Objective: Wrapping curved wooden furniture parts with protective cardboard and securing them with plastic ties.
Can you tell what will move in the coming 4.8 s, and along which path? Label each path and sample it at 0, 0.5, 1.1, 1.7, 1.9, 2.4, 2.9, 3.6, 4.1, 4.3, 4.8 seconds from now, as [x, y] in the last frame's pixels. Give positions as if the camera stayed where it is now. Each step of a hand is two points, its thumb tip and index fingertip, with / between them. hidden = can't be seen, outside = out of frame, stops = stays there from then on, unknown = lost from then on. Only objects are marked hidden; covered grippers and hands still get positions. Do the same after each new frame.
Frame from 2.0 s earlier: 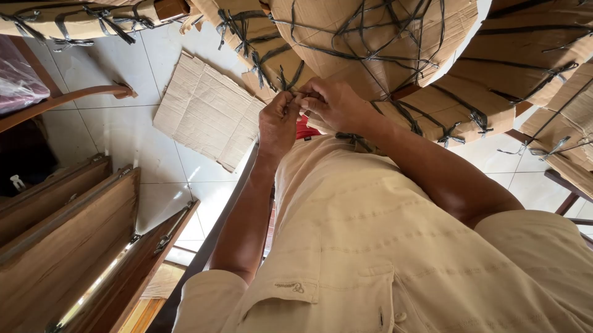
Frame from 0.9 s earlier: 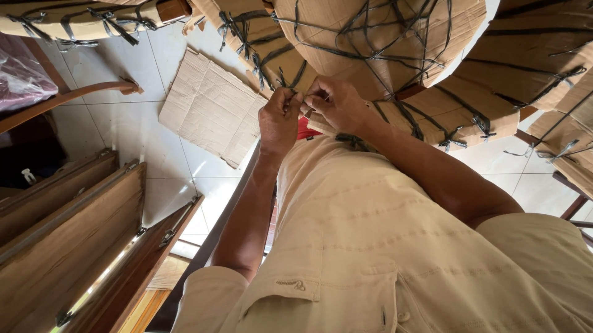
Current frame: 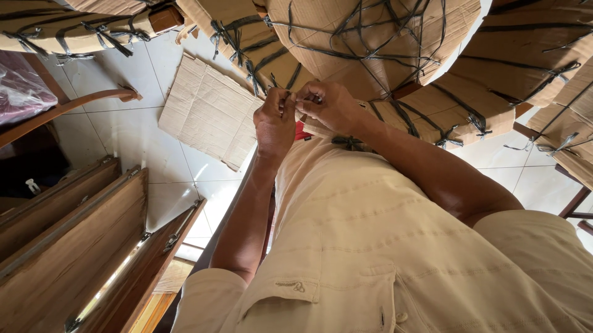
black plastic tie: [291, 84] [291, 84] [288, 89] [288, 90] [289, 88] [289, 89] [289, 89] [304, 98] stops
left hand: [289, 95]/[290, 100] [292, 97]/[288, 90] [293, 111]/[283, 88] [289, 111]/[282, 90] [285, 106]/[284, 99] [298, 111]/[292, 103] [291, 110]/[291, 114] [273, 90]/[272, 87] [289, 44]/[287, 56] [284, 47]/[284, 57] [282, 43]/[284, 52]
right hand: [296, 102]/[296, 99] [297, 100]/[299, 98] [298, 101]/[295, 96] [297, 106]/[296, 101] [296, 103]/[295, 99] [294, 104]/[293, 106] [296, 106]/[298, 104] [334, 104]/[334, 106] [334, 96]/[332, 102] [346, 68]/[344, 67] [382, 53]/[396, 48]

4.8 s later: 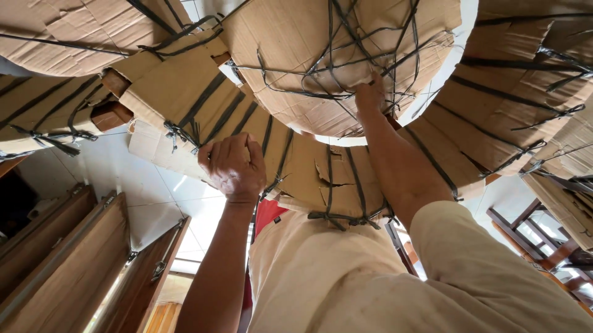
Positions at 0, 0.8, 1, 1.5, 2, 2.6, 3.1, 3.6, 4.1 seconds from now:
black plastic tie: [363, 86] [338, 112] [326, 165] [308, 248] [345, 227] [354, 210] [293, 272] [345, 197] [313, 111]
left hand: [247, 134]/[250, 141] [263, 137]/[235, 117] [339, 184]/[321, 137] [317, 260]/[316, 251] [235, 254]/[246, 253] [213, 237]/[217, 240] [303, 280]/[300, 272] [264, 234]/[271, 233] [289, 180]/[294, 169]
right hand: [355, 88]/[370, 80] [365, 108]/[350, 91] [360, 175]/[334, 143] [348, 268]/[313, 226] [464, 225]/[478, 199] [443, 190]/[433, 185] [300, 280]/[286, 265] [382, 187]/[373, 191] [327, 109]/[328, 114]

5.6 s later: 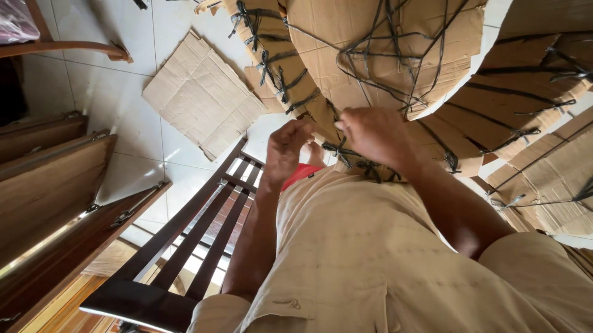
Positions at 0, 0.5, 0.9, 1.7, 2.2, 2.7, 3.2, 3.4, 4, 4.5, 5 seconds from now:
black plastic tie: [329, 116] [313, 134] [310, 133] [318, 129] [310, 129] [308, 127] [312, 139] [311, 139] [315, 141] [312, 141] [312, 135]
left hand: [317, 128]/[323, 126] [315, 139]/[321, 136] [314, 141]/[316, 133] [313, 129]/[314, 139] [306, 120]/[312, 135] [294, 111]/[302, 130] [303, 135]/[302, 134] [321, 148]/[309, 139] [314, 151]/[313, 146] [304, 139]/[300, 139] [312, 141]/[312, 144]
right hand: [347, 126]/[352, 130] [326, 118]/[323, 121] [318, 133]/[319, 133] [331, 121]/[336, 124] [319, 132]/[308, 121] [314, 137]/[307, 134] [313, 138]/[323, 146] [311, 138]/[320, 146] [319, 134]/[322, 136] [317, 138]/[320, 145] [314, 133]/[320, 139]

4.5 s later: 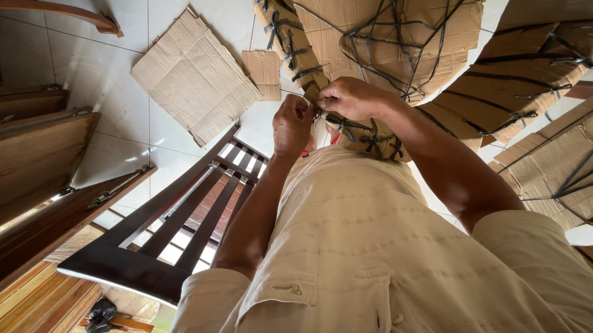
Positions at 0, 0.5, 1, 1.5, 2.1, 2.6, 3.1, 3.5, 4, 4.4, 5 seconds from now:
black plastic tie: [317, 110] [317, 104] [313, 107] [313, 101] [315, 99] [318, 96] [314, 102] [309, 98] [311, 99] [312, 102] [324, 96]
left hand: [308, 109]/[304, 109] [317, 111]/[316, 114] [304, 99]/[307, 123] [310, 94]/[312, 95] [305, 96]/[311, 106] [329, 107]/[324, 84] [311, 106]/[308, 112] [300, 95]/[308, 98] [314, 105]/[313, 99] [304, 105]/[304, 113] [305, 104]/[306, 111]
right hand: [323, 105]/[325, 114] [321, 101]/[325, 108] [315, 101]/[324, 109] [315, 98]/[320, 107] [315, 97]/[320, 107] [322, 100]/[326, 104] [318, 95]/[321, 106] [314, 99]/[318, 107] [317, 98]/[320, 105] [319, 99]/[325, 103] [355, 91]/[348, 89]

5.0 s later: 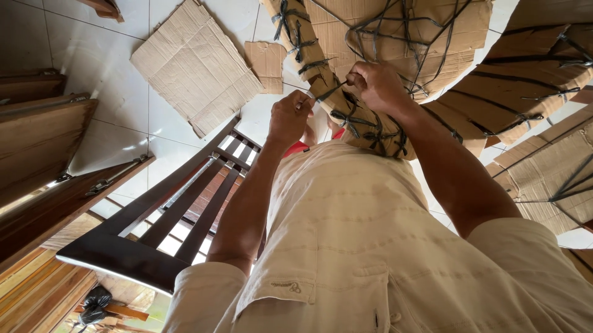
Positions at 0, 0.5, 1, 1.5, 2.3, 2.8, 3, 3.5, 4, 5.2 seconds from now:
black plastic tie: [329, 92] [315, 105] [328, 89] [346, 87] [325, 81] [320, 80] stops
left hand: [310, 99]/[310, 107] [310, 105]/[310, 112] [302, 101]/[299, 108] [324, 83]/[329, 91] [329, 89]/[325, 94] [322, 82]/[322, 80] [322, 84]/[319, 77] [321, 88]/[316, 71] [323, 93]/[318, 70] [318, 89]/[320, 82]
right hand: [360, 88]/[353, 86] [328, 112]/[332, 116] [357, 78]/[357, 87] [368, 80]/[369, 92] [330, 93]/[329, 84] [332, 88]/[333, 87] [327, 86]/[327, 81] [329, 84]/[333, 82] [328, 84]/[325, 83] [329, 91]/[324, 92]

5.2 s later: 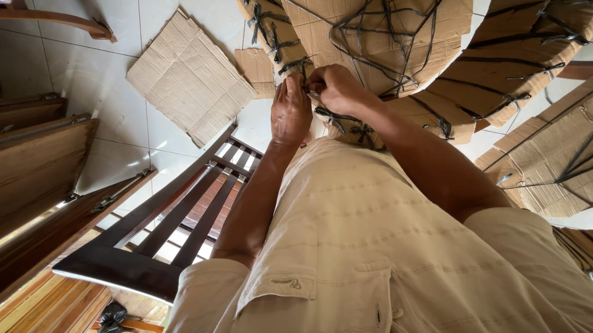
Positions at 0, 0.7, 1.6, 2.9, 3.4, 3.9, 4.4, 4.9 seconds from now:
black plastic tie: hidden hidden hidden [362, 37] [354, 23] [378, 7] [373, 18] [360, 29]
left hand: [301, 89]/[302, 83] [308, 88]/[308, 88] [297, 103]/[297, 97] [283, 52]/[261, 45] [286, 42]/[268, 38] [291, 42]/[271, 37] [288, 42]/[267, 36] [290, 42]/[272, 35]
right hand: [312, 90]/[308, 92] [310, 88]/[311, 89] [338, 67]/[334, 73] [357, 47]/[358, 35] [359, 37]/[365, 20] outside [393, 18]/[389, 15] [357, 38]/[354, 43]

